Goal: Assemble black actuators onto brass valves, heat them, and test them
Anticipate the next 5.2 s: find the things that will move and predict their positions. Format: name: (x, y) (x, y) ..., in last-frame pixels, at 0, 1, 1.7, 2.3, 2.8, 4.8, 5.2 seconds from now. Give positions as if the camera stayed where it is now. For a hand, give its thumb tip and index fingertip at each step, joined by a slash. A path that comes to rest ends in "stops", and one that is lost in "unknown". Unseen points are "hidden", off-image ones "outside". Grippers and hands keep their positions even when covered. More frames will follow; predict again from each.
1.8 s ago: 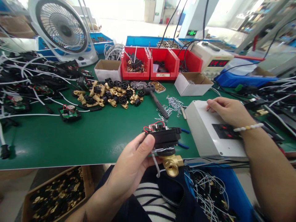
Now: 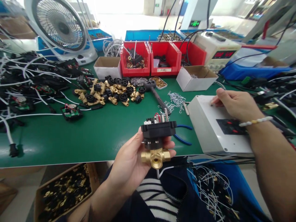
black actuator with brass valve attached: (158, 139) (139, 149) (137, 158) (136, 155) (136, 153) (131, 130) (130, 131)
left hand: (144, 130)/(162, 131) (143, 131)/(166, 132) (138, 131)/(170, 129) (136, 137)/(169, 126) (140, 137)/(165, 127) (103, 124)/(137, 115) (111, 121)/(134, 119)
right hand: (214, 89)/(213, 104) (208, 95)/(211, 102) (208, 98)/(210, 102) (207, 98)/(212, 102) (205, 99)/(212, 102) unknown

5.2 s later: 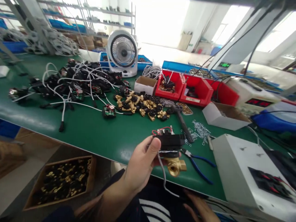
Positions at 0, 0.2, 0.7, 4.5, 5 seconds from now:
black actuator with green circuit board and white cable: (110, 112) (110, 112) (110, 112) (159, 131) (161, 132)
left hand: (161, 136)/(170, 138) (160, 137)/(170, 138) (164, 138)/(172, 139) (145, 131)/(144, 120) unknown

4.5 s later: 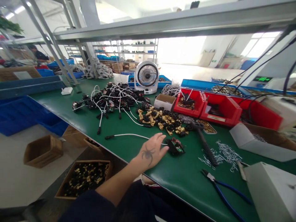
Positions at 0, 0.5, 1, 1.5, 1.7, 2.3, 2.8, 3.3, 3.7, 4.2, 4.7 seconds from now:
black actuator with green circuit board and white cable: (176, 147) (179, 148) (183, 150) (183, 150) (183, 150) (183, 150) (183, 150) (197, 173) (222, 198) (223, 201) (220, 201)

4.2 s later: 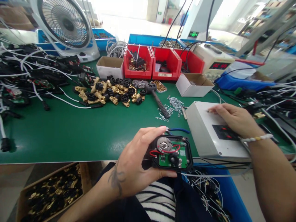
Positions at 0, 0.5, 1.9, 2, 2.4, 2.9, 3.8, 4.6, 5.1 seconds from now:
black actuator with green circuit board and white cable: (169, 153) (167, 155) (148, 139) stops
brass valve with black collar: hidden hidden (99, 106) (121, 119) (169, 155) (180, 158) (165, 164) (156, 147) (157, 152)
blue-handled cutting pliers: (176, 131) (176, 131) (176, 131) (176, 131) (176, 131) (176, 131) (177, 138) (201, 175) (184, 170)
left hand: (177, 175)/(167, 129) (174, 179)/(164, 132) (103, 112)/(101, 105) (120, 126)/(121, 115) (162, 157)/(166, 146) (159, 144)/(153, 128) (167, 159)/(173, 160) (167, 162)/(161, 130) (174, 165)/(162, 139)
right hand: (215, 107)/(208, 112) (187, 174)/(184, 126) (165, 149)/(158, 146) (173, 147)/(153, 151) (181, 148)/(167, 159) (187, 171)/(171, 147) (189, 143)/(184, 154) (186, 169)/(171, 180) (178, 158)/(165, 187)

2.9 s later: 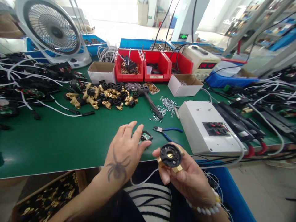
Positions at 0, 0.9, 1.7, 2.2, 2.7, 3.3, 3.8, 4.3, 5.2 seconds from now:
brass valve with black collar: (170, 157) (155, 164) (146, 149) (146, 154) (144, 153) (143, 153) (141, 154) (142, 147) (142, 158)
blue-handled cutting pliers: (166, 133) (168, 138) (186, 173) (172, 169) (171, 165) (169, 163) (167, 163) (174, 155) (171, 162)
left hand: (152, 145)/(145, 129) (155, 159)/(163, 160) (157, 163)/(150, 132) (163, 165)/(151, 140) (160, 160)/(150, 140) (160, 160)/(151, 142) (157, 157)/(150, 145) (156, 158)/(147, 136) (160, 161)/(152, 149)
right hand: (176, 170)/(162, 147) (179, 142)/(175, 153) (174, 168)/(161, 180) (167, 158)/(157, 187) (164, 157)/(158, 195) (161, 156)/(156, 189) (158, 156)/(154, 187) (167, 145)/(159, 171) (161, 155)/(161, 193)

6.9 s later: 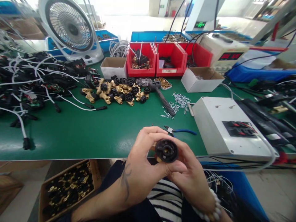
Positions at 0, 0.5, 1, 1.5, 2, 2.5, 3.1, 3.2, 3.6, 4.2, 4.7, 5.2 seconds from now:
black actuator with green circuit board and white cable: (158, 132) (158, 132) (153, 136) (148, 123) (159, 127) (164, 131) (171, 127) (171, 127) (178, 135) (161, 132) (154, 130) (154, 130)
brass valve with black collar: (166, 151) (160, 152) (194, 150) (179, 153) (166, 161) (169, 157) (175, 147) (174, 147) (187, 164) (167, 146) (159, 141) (159, 142)
left hand: (183, 161)/(173, 140) (170, 146)/(177, 151) (159, 142)/(152, 126) (150, 127)/(150, 115) (153, 131)/(155, 110) (160, 137)/(160, 110) (178, 159)/(161, 116) (175, 156)/(160, 117) (189, 171)/(170, 127) (168, 151)/(159, 126) (159, 144)/(151, 124) (158, 146)/(151, 124)
right hand: (160, 158)/(163, 139) (156, 166)/(158, 147) (189, 158)/(188, 138) (187, 164)/(179, 143) (177, 160)/(164, 148) (177, 157)/(169, 144) (184, 144)/(174, 137) (184, 144)/(173, 137) (213, 124)/(179, 118) (203, 109)/(203, 106) (206, 99)/(204, 101) (164, 118)/(163, 118)

